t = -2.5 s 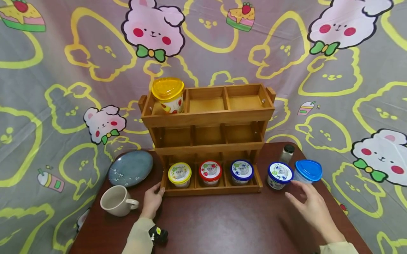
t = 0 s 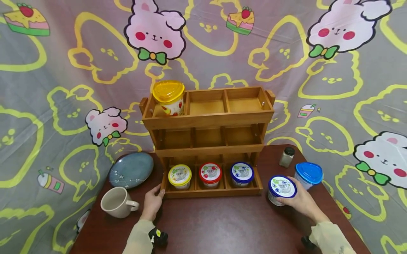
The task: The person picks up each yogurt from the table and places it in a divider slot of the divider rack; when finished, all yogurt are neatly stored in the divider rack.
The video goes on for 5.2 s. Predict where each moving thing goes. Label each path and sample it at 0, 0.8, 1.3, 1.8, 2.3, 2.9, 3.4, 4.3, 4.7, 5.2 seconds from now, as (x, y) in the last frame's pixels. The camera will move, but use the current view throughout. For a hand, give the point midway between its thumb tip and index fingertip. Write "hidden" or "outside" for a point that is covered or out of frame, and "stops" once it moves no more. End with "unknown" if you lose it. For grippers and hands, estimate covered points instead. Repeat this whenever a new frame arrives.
round yogurt tub with navy-rimmed white lid: (281, 190) (297, 166) (288, 129) (250, 92) (221, 87) (210, 92) (210, 97) stops
right hand: (284, 188) (302, 162) (293, 123) (252, 84) (222, 80) (210, 85) (208, 92) (215, 88) (238, 83) (293, 113)

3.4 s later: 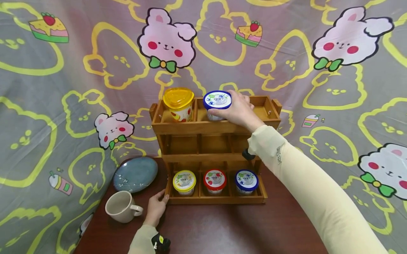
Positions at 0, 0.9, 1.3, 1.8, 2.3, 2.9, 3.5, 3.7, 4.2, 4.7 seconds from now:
yogurt cup with light blue triangular lid: (321, 194) (321, 194) (321, 194) (321, 194) (321, 194) (321, 194) (330, 178) (327, 177) (330, 181) (337, 187)
right hand: (216, 100) (223, 96) (247, 93) (300, 123) (333, 173) (328, 186) (319, 180) (319, 182) (320, 184) (324, 188)

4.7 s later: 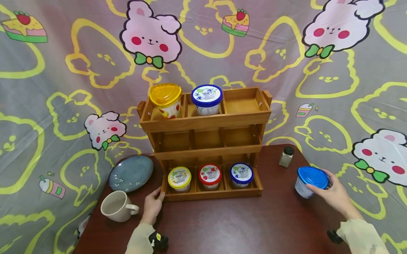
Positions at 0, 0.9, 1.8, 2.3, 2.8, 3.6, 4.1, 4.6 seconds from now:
yogurt cup with light blue triangular lid: (310, 181) (320, 165) (301, 103) (267, 88) (250, 87) (244, 93) stops
left hand: (161, 190) (161, 190) (160, 190) (161, 190) (161, 190) (161, 190) (161, 190) (156, 182)
right hand: (318, 177) (332, 158) (317, 93) (280, 76) (258, 75) (250, 83) (261, 78) (290, 117)

